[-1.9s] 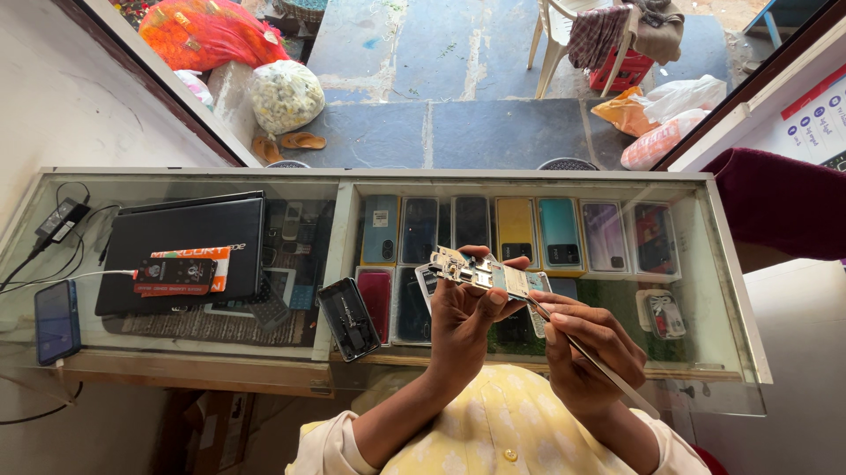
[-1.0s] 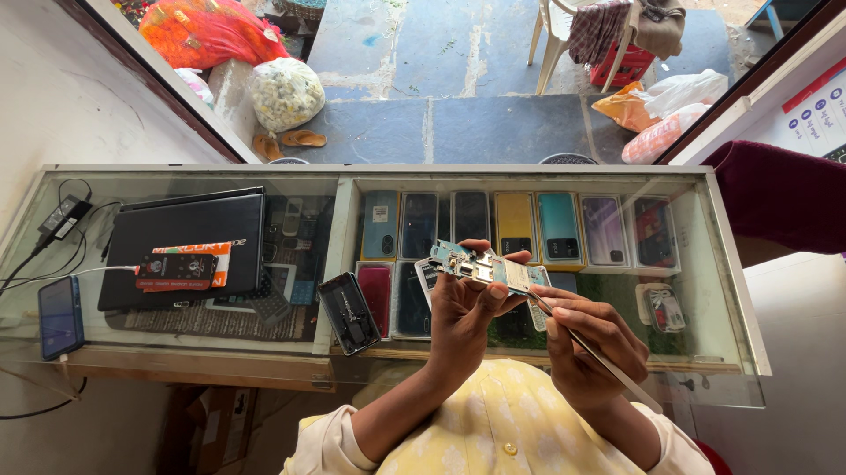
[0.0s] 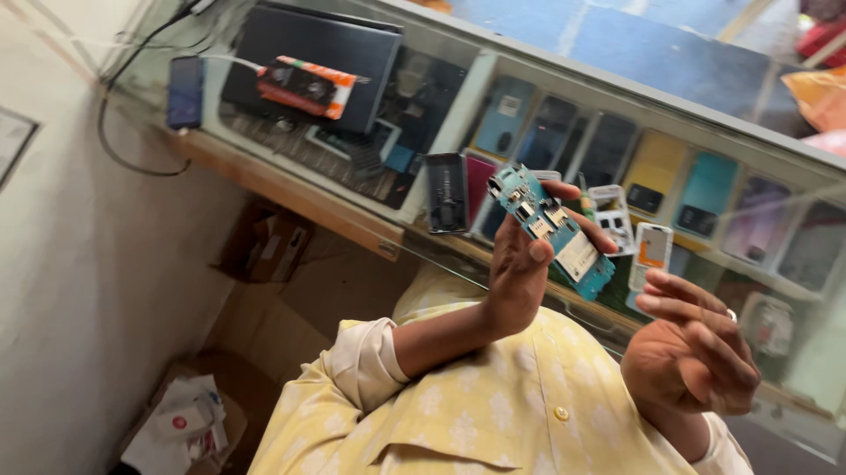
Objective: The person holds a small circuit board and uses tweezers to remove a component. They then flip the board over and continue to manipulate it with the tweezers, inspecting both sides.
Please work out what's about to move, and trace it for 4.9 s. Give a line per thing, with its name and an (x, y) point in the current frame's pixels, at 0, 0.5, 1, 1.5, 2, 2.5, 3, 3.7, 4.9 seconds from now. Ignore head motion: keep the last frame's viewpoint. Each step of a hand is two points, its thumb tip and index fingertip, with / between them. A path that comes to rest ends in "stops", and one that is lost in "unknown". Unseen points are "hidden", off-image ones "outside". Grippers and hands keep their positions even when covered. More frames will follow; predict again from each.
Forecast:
teal phone circuit board: (550, 231) (529, 217) (515, 208) (508, 209) (532, 216) (535, 215) (535, 216) (561, 211) (659, 232)
metal tweezers: (673, 319) (614, 279) (592, 266) (582, 289) (581, 303) (580, 303) (580, 305) (609, 303) (831, 389)
metal shield cover with label: (576, 256) (559, 236) (539, 230) (537, 234) (548, 241) (552, 239) (552, 241) (577, 237) (692, 263)
left hand: (549, 244)/(571, 205) (541, 239)/(538, 196) (518, 233)/(530, 182) (267, 70)/(212, 46) (239, 61)/(183, 95) (263, 76)/(197, 79) (258, 75)/(197, 87) (352, 112)/(359, 107) (675, 287)/(700, 228)
right hand: (701, 374)/(701, 315) (547, 259)/(589, 244) (540, 262)/(566, 251) (527, 269)/(563, 256) (532, 271)/(568, 268) (531, 270)/(571, 267) (533, 271)/(572, 268) (557, 268)/(600, 266) outside

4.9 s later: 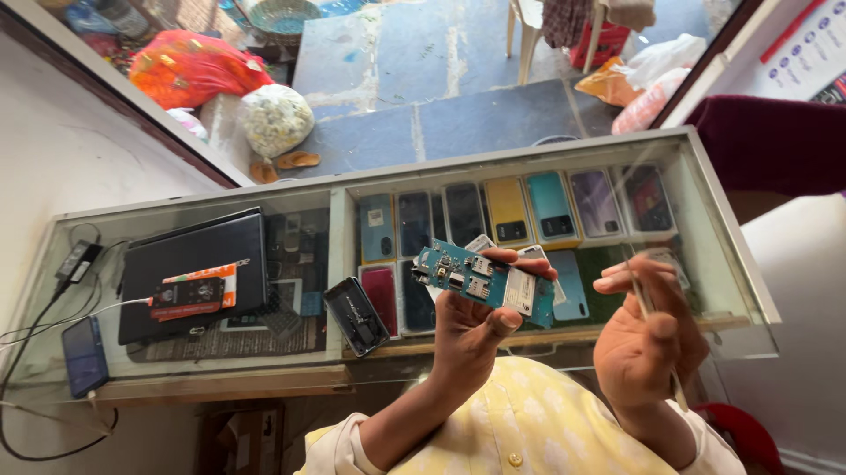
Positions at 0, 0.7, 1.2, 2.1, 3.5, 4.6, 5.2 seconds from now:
teal phone circuit board: (485, 281) (497, 243) (489, 247) (476, 250) (484, 262) (480, 258) (493, 267)
metal tweezers: hidden (613, 220) (588, 300) (576, 301) (588, 229) (568, 273) (550, 282)
metal shield cover with label: (520, 290) (531, 254) (524, 256) (513, 257) (623, 218) (636, 257) hidden
left hand: (511, 319)/(515, 259) (525, 271)/(523, 223) (517, 276)/(515, 225) (513, 279)/(501, 227) (476, 287)/(523, 242) (449, 266)/(513, 240) (457, 270)/(528, 251)
right hand: (666, 318)/(647, 256) (669, 279)/(662, 263) (591, 312)/(592, 292) (574, 299)/(581, 289) (707, 237)/(689, 251) (598, 249)/(599, 278) (586, 293)/(613, 303)

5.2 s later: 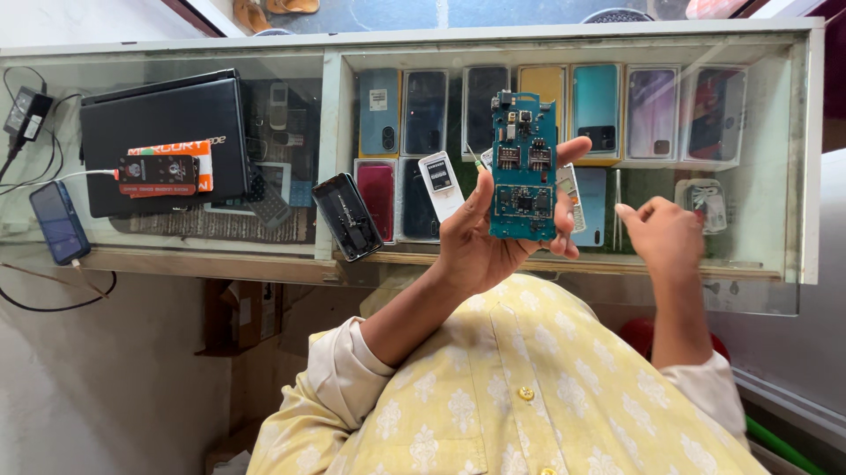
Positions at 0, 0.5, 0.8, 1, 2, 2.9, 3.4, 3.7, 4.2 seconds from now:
teal phone circuit board: (524, 168) (539, 180) (533, 172) (537, 183) (541, 171) (534, 180) (538, 206) (540, 243) (524, 230)
left hand: (480, 167)/(570, 152) (499, 184)/(596, 170) (486, 182)/(594, 160) (487, 192)/(596, 171) (490, 185)/(600, 161) (484, 205)/(596, 168) (492, 200)/(585, 215) (499, 209)/(561, 250) (480, 222)/(492, 232)
right hand: (611, 203)/(637, 217) (646, 440)/(650, 416) (627, 391)/(636, 380) (640, 438)/(621, 413) (649, 405)/(644, 384) (629, 375)/(618, 362) (652, 254)/(633, 233) (588, 223)/(575, 186) (541, 224)/(543, 207)

